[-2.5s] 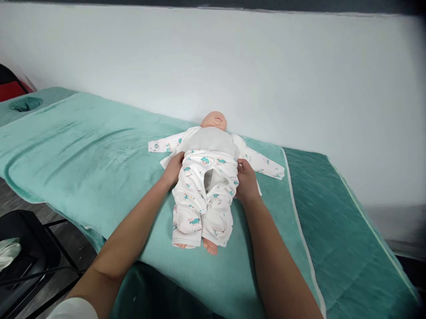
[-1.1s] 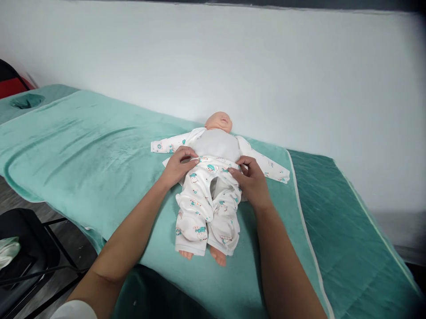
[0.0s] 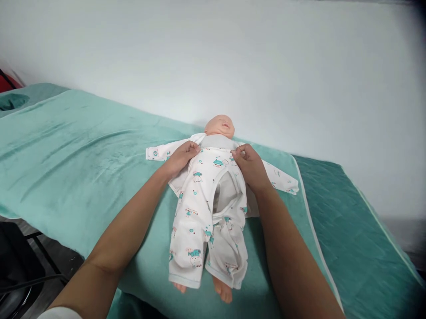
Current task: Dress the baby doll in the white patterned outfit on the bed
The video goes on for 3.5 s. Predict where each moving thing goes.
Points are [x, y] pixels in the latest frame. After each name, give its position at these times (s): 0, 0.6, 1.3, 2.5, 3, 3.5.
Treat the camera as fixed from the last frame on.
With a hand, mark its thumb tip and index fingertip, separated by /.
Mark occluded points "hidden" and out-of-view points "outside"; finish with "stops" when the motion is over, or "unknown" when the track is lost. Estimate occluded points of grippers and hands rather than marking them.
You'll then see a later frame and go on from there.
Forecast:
white patterned baby pants: [210, 211] [208, 212] [205, 203] [207, 203] [213, 204] [214, 203]
left hand: [201, 148]/[198, 152] [201, 156]/[198, 155] [194, 141]/[191, 146] [188, 174]/[193, 166] [203, 170]/[205, 164] [206, 173]/[207, 168]
right hand: [230, 151]/[235, 157] [229, 160]/[236, 167] [225, 145]/[228, 154] [238, 183]/[234, 182] [238, 177]/[235, 173] [233, 179]/[231, 170]

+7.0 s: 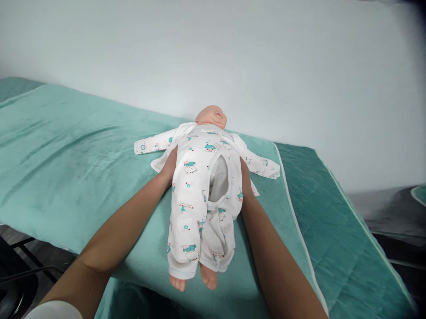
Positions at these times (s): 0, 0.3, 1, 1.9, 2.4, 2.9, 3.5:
white patterned baby pants: [205, 197] [200, 195] [195, 200] [197, 193] [196, 202] [189, 210] [194, 199]
left hand: [191, 147]/[194, 144] [184, 147]/[188, 147] [193, 138]/[190, 137] [182, 143]/[189, 137] [163, 256]/[167, 241] [145, 256]/[144, 260] [196, 257]/[201, 252]
right hand: [224, 161]/[225, 152] [231, 157]/[231, 154] [217, 144]/[217, 144] [226, 147]/[224, 143] [196, 273]/[192, 261] [175, 278]/[166, 277] [215, 254]/[210, 250]

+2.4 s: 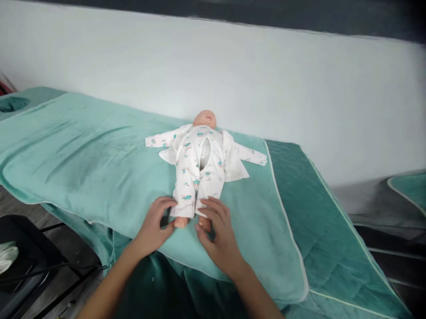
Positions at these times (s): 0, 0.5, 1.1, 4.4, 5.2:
white patterned baby pants: [199, 175] [195, 178] [198, 175] [200, 179] [199, 184]
left hand: [174, 219]/[178, 206] [161, 216]/[161, 217] [200, 214]/[203, 211] [186, 170]/[184, 158] [172, 174]/[176, 179]
right hand: [200, 225]/[197, 213] [185, 224]/[179, 222] [214, 216]/[211, 211] [209, 188]/[205, 184] [216, 191]/[211, 193]

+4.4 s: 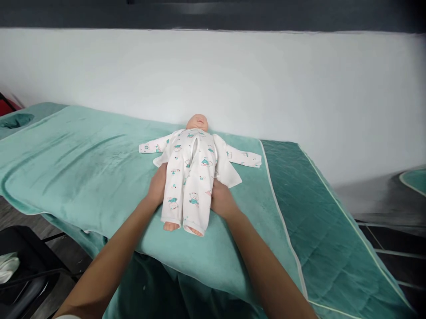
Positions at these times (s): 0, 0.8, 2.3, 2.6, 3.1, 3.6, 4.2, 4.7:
white patterned baby pants: [190, 184] [188, 193] stops
left hand: [176, 175]/[175, 163] [163, 181]/[167, 186] [188, 135]/[194, 134] [195, 130]/[199, 131] [195, 131]/[197, 133] [195, 128]/[196, 129] [194, 131]/[195, 133] [194, 129]/[194, 132]
right hand: [201, 193]/[197, 189] [207, 196]/[203, 198] [201, 132]/[207, 136] [204, 133]/[206, 139] [199, 129]/[199, 132] [200, 127]/[197, 127] [198, 131]/[196, 130] [194, 134]/[196, 132]

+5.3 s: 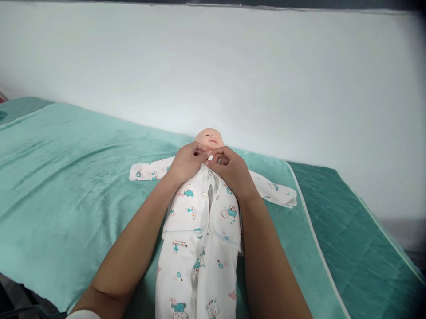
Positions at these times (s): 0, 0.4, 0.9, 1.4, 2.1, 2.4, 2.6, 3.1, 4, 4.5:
left hand: [210, 153]/[209, 155] [209, 157]/[209, 154] [206, 162]/[212, 158] [209, 156]/[215, 156] [202, 167]/[206, 170] [206, 179]/[205, 180] [210, 175]/[206, 178] [211, 177]/[210, 179] [212, 182]/[209, 178] [206, 184]/[209, 175]
right hand: [207, 163]/[210, 157] [208, 164]/[211, 159] [215, 157]/[216, 164] [218, 154]/[218, 166] [217, 188]/[218, 178] [215, 183]/[216, 183] [217, 180]/[217, 182] [215, 181]/[214, 178] [209, 186]/[208, 181] [208, 188]/[207, 177]

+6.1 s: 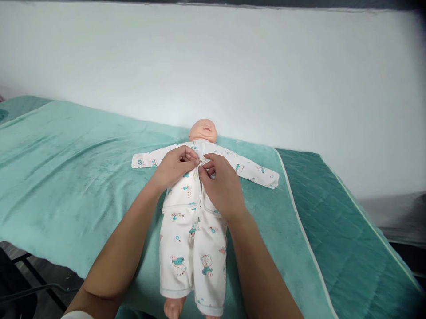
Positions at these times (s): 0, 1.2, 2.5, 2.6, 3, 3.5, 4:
left hand: [200, 162]/[198, 161] [208, 180]/[201, 180] [208, 180]/[202, 178] [210, 180]/[202, 178] [203, 181]/[203, 177] [202, 182]/[202, 178] [198, 183]/[197, 179]
right hand: [203, 168]/[202, 158] [212, 178]/[212, 183] [208, 174]/[207, 178] [208, 173]/[207, 179] [206, 174]/[206, 179] [204, 174]/[205, 179] [203, 178]/[199, 180]

